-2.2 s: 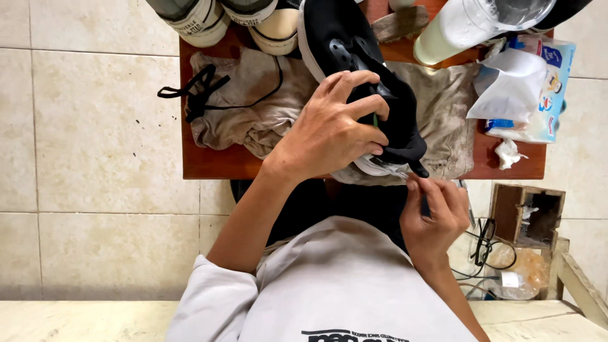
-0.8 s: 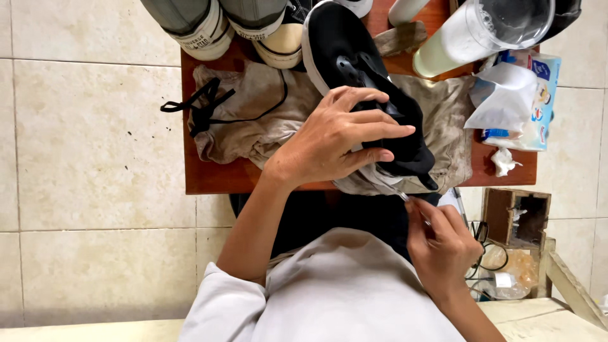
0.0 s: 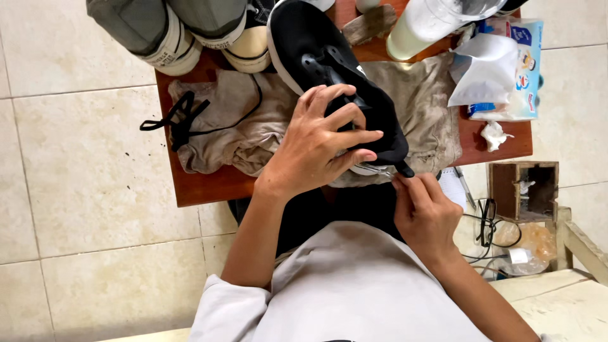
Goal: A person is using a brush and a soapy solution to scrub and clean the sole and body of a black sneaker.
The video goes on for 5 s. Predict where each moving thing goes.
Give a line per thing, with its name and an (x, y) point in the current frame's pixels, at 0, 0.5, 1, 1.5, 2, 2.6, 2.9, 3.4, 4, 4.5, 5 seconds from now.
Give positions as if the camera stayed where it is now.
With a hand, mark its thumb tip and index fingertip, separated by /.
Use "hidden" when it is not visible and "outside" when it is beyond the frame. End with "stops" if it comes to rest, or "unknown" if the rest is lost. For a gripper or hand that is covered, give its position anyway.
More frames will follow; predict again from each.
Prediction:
black Fila sneaker without laces: (338, 84) (343, 83) (344, 85) (356, 83) (359, 85) (355, 81) (363, 78) (368, 69) (354, 69) (363, 75) (359, 81)
clear plastic toothbrush: (399, 179) (411, 177) (434, 174) (432, 169) (419, 165) (455, 159) (526, 93) outside outside (527, 9) (501, 27)
left hand: (378, 156)/(383, 136) (377, 161)/(376, 146) (378, 163)/(376, 147) (393, 166)/(390, 132) (395, 171)/(411, 124) (391, 161)/(412, 136) (434, 176)/(424, 140) (430, 175)/(424, 143) (428, 151)/(428, 150) (410, 157)/(413, 158) (410, 173)/(412, 169)
right hand: (402, 178)/(398, 178) (418, 174)/(413, 176) (446, 169)/(441, 171) (439, 161)/(438, 166) (423, 159)/(420, 162) (464, 158)/(456, 163) (522, 104)/(550, 98) outside outside (534, 39)/(538, 7) (507, 43)/(508, 21)

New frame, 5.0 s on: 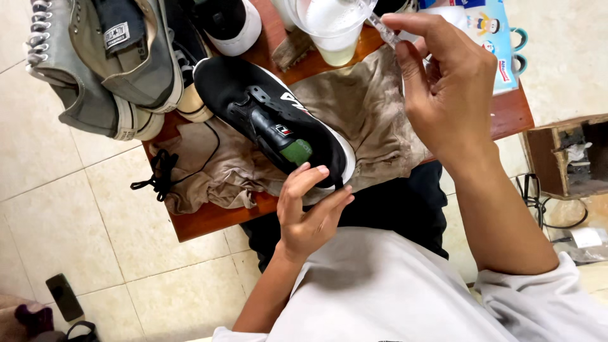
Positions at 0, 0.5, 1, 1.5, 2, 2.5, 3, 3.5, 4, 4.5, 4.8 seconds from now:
black Fila sneaker without laces: (275, 118) (265, 123) (263, 123) (264, 121) (265, 122) (270, 121) (278, 117) (275, 119) stops
clear plastic toothbrush: (386, 32) (409, 147) (396, 141) (378, 154) (369, 160) (391, 180) (364, 189) (360, 198) (361, 183) (361, 187) (361, 196)
left hand: (351, 192)/(350, 189) (348, 187)/(303, 173) (350, 181)/(306, 165) (339, 179)/(305, 163) (341, 179)/(306, 157) (350, 184)/(328, 161) (347, 183)/(331, 163) (347, 184)/(329, 164) (344, 183)/(327, 164) (341, 190)/(326, 169) (341, 191)/(325, 170)
right hand: (403, 44)/(387, 25) (415, 142)/(419, 139) (401, 132)/(411, 126) (377, 151)/(384, 139) (365, 152)/(372, 148) (400, 181)/(390, 192) (366, 198)/(360, 166) (365, 213)/(352, 179) (364, 193)/(353, 163) (364, 193)/(352, 161) (365, 209)/(357, 181)

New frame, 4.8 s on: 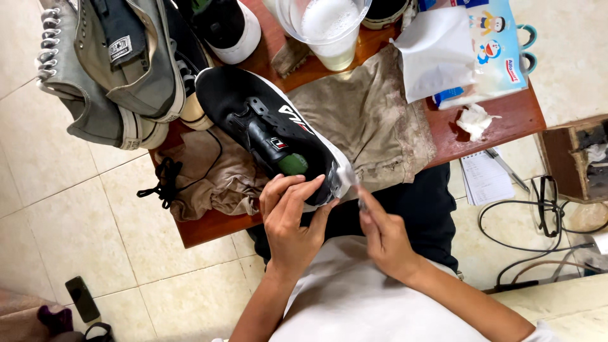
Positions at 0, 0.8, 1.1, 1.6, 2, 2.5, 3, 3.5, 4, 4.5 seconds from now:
clear plastic toothbrush: (361, 202) (354, 206) (362, 202) (359, 218) (365, 198) (367, 202) (367, 204) (379, 201) (382, 204) (380, 183)
left hand: (338, 198)/(321, 178) (337, 200)/(320, 182) (338, 200)/(320, 178) (338, 201)/(320, 179) (338, 202)/(319, 180) (338, 202)/(319, 182) (340, 202)/(319, 188) (332, 198)/(315, 194) stops
right hand: (366, 216)/(357, 187) (360, 218)/(353, 190) (366, 214)/(360, 185) (357, 224)/(349, 199) (370, 208)/(359, 178) (370, 210)/(354, 186) (372, 210)/(353, 191) (389, 208)/(370, 189) (391, 213)/(373, 195) (388, 196)/(373, 181)

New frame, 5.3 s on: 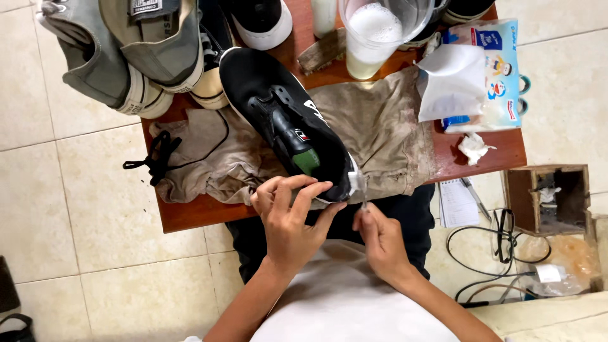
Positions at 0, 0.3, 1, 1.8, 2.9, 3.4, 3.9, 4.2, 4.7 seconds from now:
clear plastic toothbrush: (365, 207) (395, 190) (335, 238) (311, 213) (324, 214) (320, 214) (313, 208) (321, 213) (318, 216)
left hand: (342, 196)/(328, 186) (348, 214)/(318, 189) (344, 243)/(343, 247) (312, 214)/(317, 219) (327, 212)/(332, 222) (320, 215)/(330, 221) (314, 207)/(326, 217) (320, 214)/(331, 226) (317, 218)/(328, 230)
right hand: (368, 214)/(356, 232) (398, 198)/(376, 211) (348, 253)/(337, 247) (346, 183)/(325, 181) (338, 187)/(322, 186) (336, 186)/(327, 185) (333, 187)/(324, 186) stops

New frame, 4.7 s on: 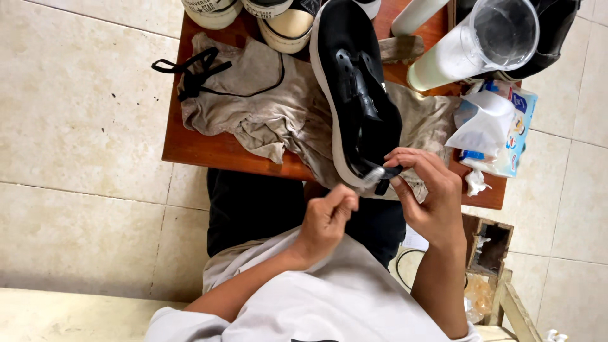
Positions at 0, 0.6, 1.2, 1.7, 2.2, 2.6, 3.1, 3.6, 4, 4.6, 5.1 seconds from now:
black Fila sneaker without laces: (356, 95) (357, 97) (357, 94) (357, 97) (358, 96) (357, 97) (355, 95) (353, 95) (353, 96) (358, 94) (375, 94)
clear plastic toothbrush: (353, 195) (339, 182) (347, 188) (338, 178) (332, 184) (342, 188) (341, 189) (335, 186) (351, 201) (332, 175) (351, 194)
left hand: (355, 196)/(357, 211) (339, 184)/(342, 200) (349, 191)/(350, 206) (338, 181)/(341, 195) (333, 187)/(337, 198) (345, 186)/(348, 201) (342, 192)/(345, 205) (336, 187)/(343, 202) (356, 201)/(353, 212) (330, 178)/(334, 193) (351, 197)/(337, 209)
right hand: (393, 171)/(387, 167) (391, 171)/(387, 168) (392, 170)/(387, 166) (392, 171)/(387, 166) (393, 171)/(389, 167) (393, 170)/(388, 166) (390, 171)/(387, 166) (390, 172)/(386, 167) (391, 171)/(387, 166) (394, 175)/(391, 161) (401, 179)/(416, 159)

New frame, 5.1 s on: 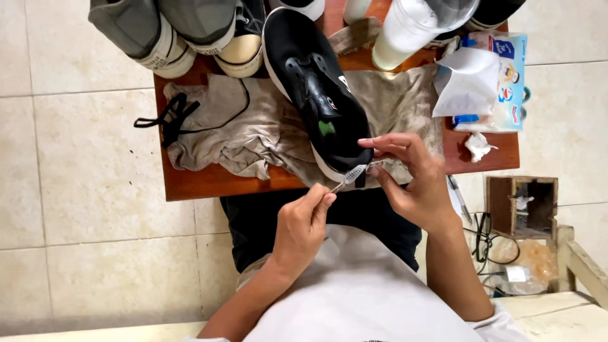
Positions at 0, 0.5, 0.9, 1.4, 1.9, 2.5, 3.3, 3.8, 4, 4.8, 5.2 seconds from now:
black Fila sneaker without laces: (317, 95) (323, 91) (323, 91) (325, 90) (322, 89) (318, 86) (318, 86) (328, 71) (328, 72) (326, 79) (325, 80)
clear plastic toothbrush: (332, 192) (347, 211) (411, 180) (405, 157) (395, 164) (414, 149) (442, 111) (452, 3) (445, 8) (494, 37) (485, 33)
left hand: (331, 195)/(322, 209) (347, 208)/(361, 208) (373, 194)/(335, 140) (367, 173)/(330, 125) (359, 169)/(335, 126) (364, 174)/(335, 142) (362, 177)/(336, 157) (363, 171)/(334, 133) (358, 160)/(330, 127) (349, 165)/(325, 142) (340, 172)/(317, 151)
right hand: (372, 167)/(377, 145) (346, 230)/(348, 204) (422, 172)/(413, 177) (408, 148)/(410, 156) (402, 148)/(407, 160) (414, 129)/(426, 155) (446, 94)/(453, 117) outside/(466, 3) outside/(463, 27) (518, 31)/(526, 36) (506, 30)/(512, 34)

